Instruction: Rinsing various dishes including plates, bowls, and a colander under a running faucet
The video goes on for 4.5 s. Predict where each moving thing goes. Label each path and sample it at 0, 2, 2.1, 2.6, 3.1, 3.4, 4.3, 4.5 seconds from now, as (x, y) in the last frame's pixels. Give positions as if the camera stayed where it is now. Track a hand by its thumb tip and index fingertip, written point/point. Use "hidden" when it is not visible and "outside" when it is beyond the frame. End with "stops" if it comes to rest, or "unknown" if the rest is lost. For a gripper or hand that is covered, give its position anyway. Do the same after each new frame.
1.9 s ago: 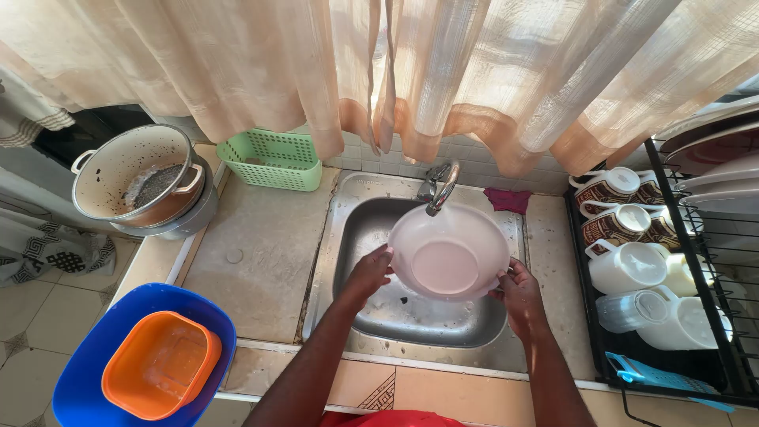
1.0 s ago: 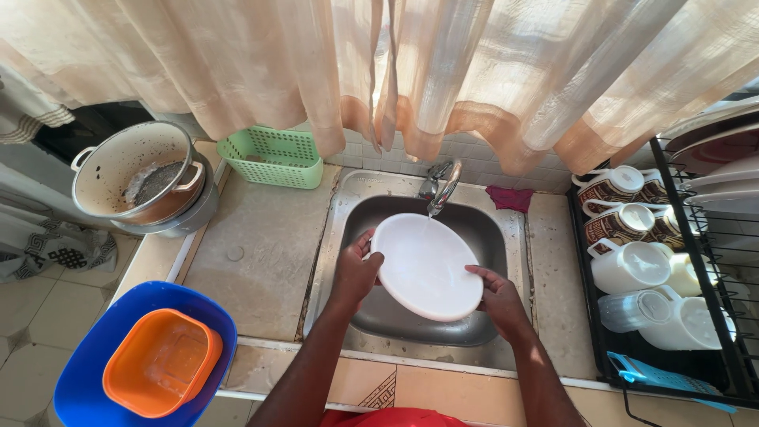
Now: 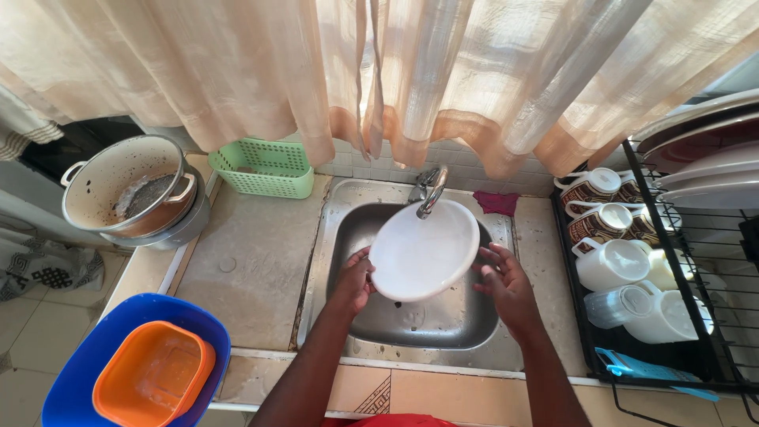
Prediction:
white plate: (423, 250) outside outside outside (723, 216) stops
small orange plastic bowl: (153, 374) (153, 374) (153, 374) (153, 374) (153, 374) (153, 374) (147, 373) (143, 347)
left hand: (370, 267)/(368, 250) (410, 283)/(419, 280) (408, 284)/(418, 280) (408, 286)/(418, 282) (370, 278)/(376, 273) (327, 283)/(334, 271) (194, 382)/(195, 366) (182, 367)/(178, 348)
right hand: (488, 272)/(491, 245) outside outside outside (723, 260)/(715, 255) (480, 309)/(479, 260) (389, 343)/(375, 313) (401, 347)/(387, 319)

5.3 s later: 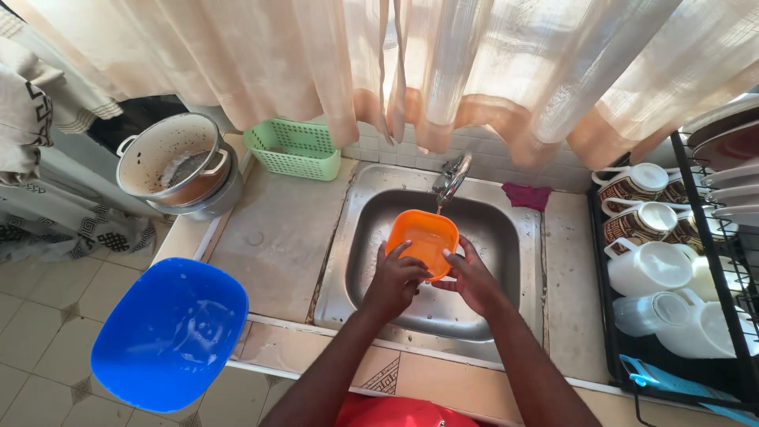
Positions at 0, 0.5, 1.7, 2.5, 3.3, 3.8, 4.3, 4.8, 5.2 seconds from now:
small orange plastic bowl: (422, 243) (445, 238) (439, 252) (442, 245) (444, 249) (434, 241) (416, 231) (443, 219) (441, 231)
left hand: (420, 282)/(427, 280) (397, 270)/(406, 266) (390, 266)/(396, 263) (390, 263)/(395, 258) (380, 258)/(384, 258) (379, 256)/(382, 256) (374, 253)/(378, 253) (378, 252)/(381, 252) (386, 251)/(390, 250)
right hand: (445, 251)/(450, 234) (466, 241)/(477, 232) (460, 247)/(468, 243) (458, 247)/(466, 247) (458, 245)/(466, 247) (445, 254)/(452, 245) (430, 239)/(426, 223) (434, 222)/(424, 222) (439, 229)/(428, 229)

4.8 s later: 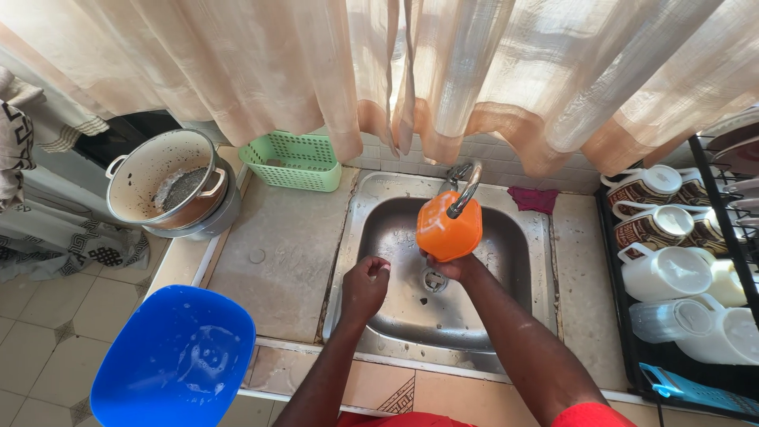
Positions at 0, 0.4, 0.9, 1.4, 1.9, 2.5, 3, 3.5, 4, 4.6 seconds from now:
small orange plastic bowl: (449, 227) (448, 240) (464, 247) (471, 223) (449, 221) (440, 243) (449, 256) (431, 244) (425, 243) (438, 238)
left hand: (386, 268)/(390, 267) (395, 266)/(399, 265) (396, 267)/(400, 266) (394, 268)/(398, 266) (389, 268)/(393, 266) (395, 269)/(398, 267) (403, 267)/(406, 265) (418, 257)/(399, 247) (414, 250)/(402, 242) (422, 243)/(407, 242)
right hand: (439, 230)/(429, 230) (445, 238)/(434, 237) (454, 268)/(443, 266) (456, 285)/(446, 281) (452, 292)/(442, 285) (440, 262)/(433, 254) (446, 261)/(440, 250) (451, 257)/(453, 225) (451, 259)/(448, 234) (433, 282)/(428, 268)

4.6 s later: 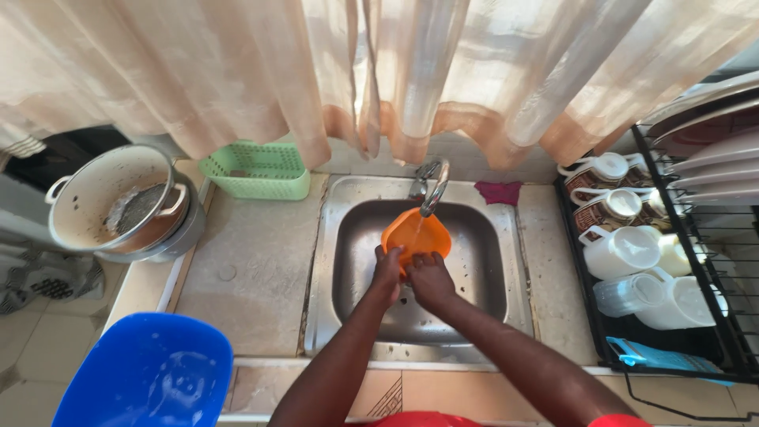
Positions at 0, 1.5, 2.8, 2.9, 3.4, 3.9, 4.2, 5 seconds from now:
small orange plastic bowl: (416, 237) (418, 239) (418, 241) (425, 242) (415, 237) (413, 246) (405, 253) (435, 272)
left hand: (402, 244)/(386, 243) (398, 250)/(397, 246) (403, 248)/(400, 243) (408, 249)/(405, 245) (401, 246)/(407, 247) (363, 233)/(371, 243) (361, 236)/(369, 243) (417, 248)/(430, 269)
right hand: (415, 280)/(409, 267) (421, 278)/(415, 264) (427, 271)/(430, 268) (424, 278)/(423, 272) (420, 276)/(418, 270) (416, 250)/(413, 241) (409, 224)/(405, 220) (430, 296)/(452, 240)

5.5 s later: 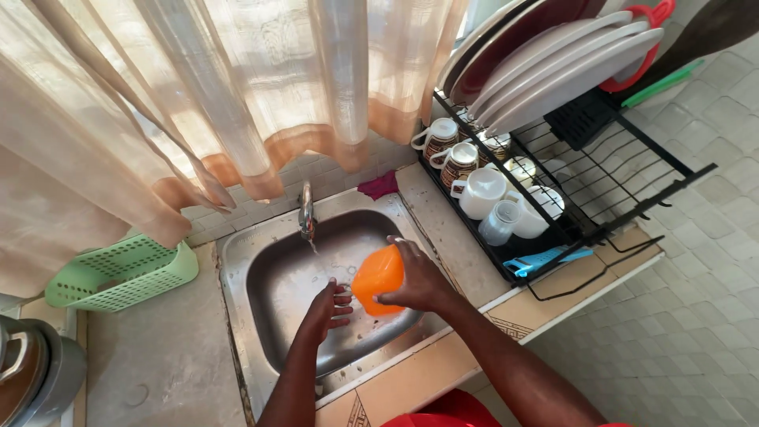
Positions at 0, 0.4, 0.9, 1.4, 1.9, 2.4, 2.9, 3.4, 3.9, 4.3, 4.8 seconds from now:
small orange plastic bowl: (381, 281) (498, 196) (578, 125) (560, 137) (537, 158) stops
large blue plastic bowl: outside outside outside outside outside outside outside outside (268, 342) (354, 276) (364, 260)
left hand: (332, 279)/(342, 291) (347, 299)/(346, 304) (341, 292)/(344, 289) (306, 342)/(314, 329) outside/(243, 414) outside outside outside outside (275, 366)/(279, 349) (304, 335)/(306, 329)
right hand: (377, 301)/(389, 241) (497, 244)/(542, 158) (579, 144)/(633, 83) (565, 163)/(610, 110) (445, 293)/(424, 246) outside outside outside (318, 316)/(298, 306) (396, 274)/(389, 257) (409, 272)/(407, 248)

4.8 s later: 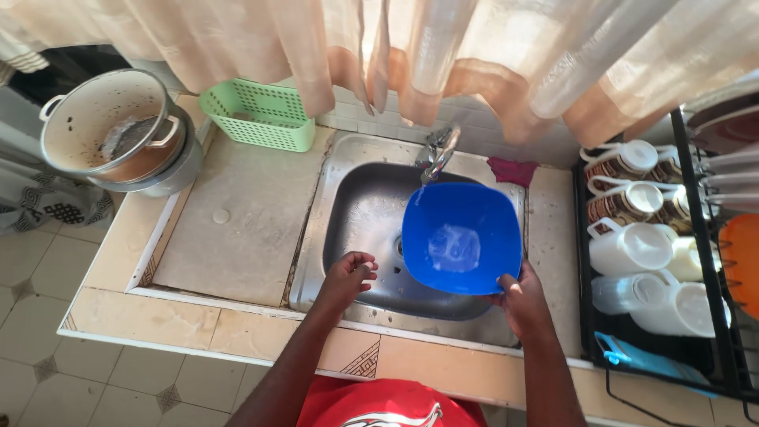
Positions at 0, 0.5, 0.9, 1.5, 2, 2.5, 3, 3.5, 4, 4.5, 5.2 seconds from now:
large blue plastic bowl: (461, 238) (481, 213) (455, 203) (426, 207) (435, 223) (426, 241) (434, 240) (422, 240) (396, 225) (380, 209) (422, 212)
left hand: (369, 266)/(373, 261) (371, 272)/(375, 268) (370, 270)/(373, 267) (366, 268)/(370, 265) (366, 265)/(368, 262) (365, 266)/(366, 262) (365, 267)/(366, 262) (360, 256)/(358, 255) (373, 243)/(349, 231) (346, 228)/(333, 204) (398, 201)/(402, 208)
right hand: (498, 279)/(508, 254) (507, 258)/(524, 231) (485, 240)/(497, 220) (456, 243)/(468, 217) (476, 258)/(487, 220) (477, 263)/(483, 223) (482, 270)/(482, 232) (473, 265)/(472, 236) (427, 249)/(429, 228) (418, 198)/(415, 190) (399, 255)/(398, 215)

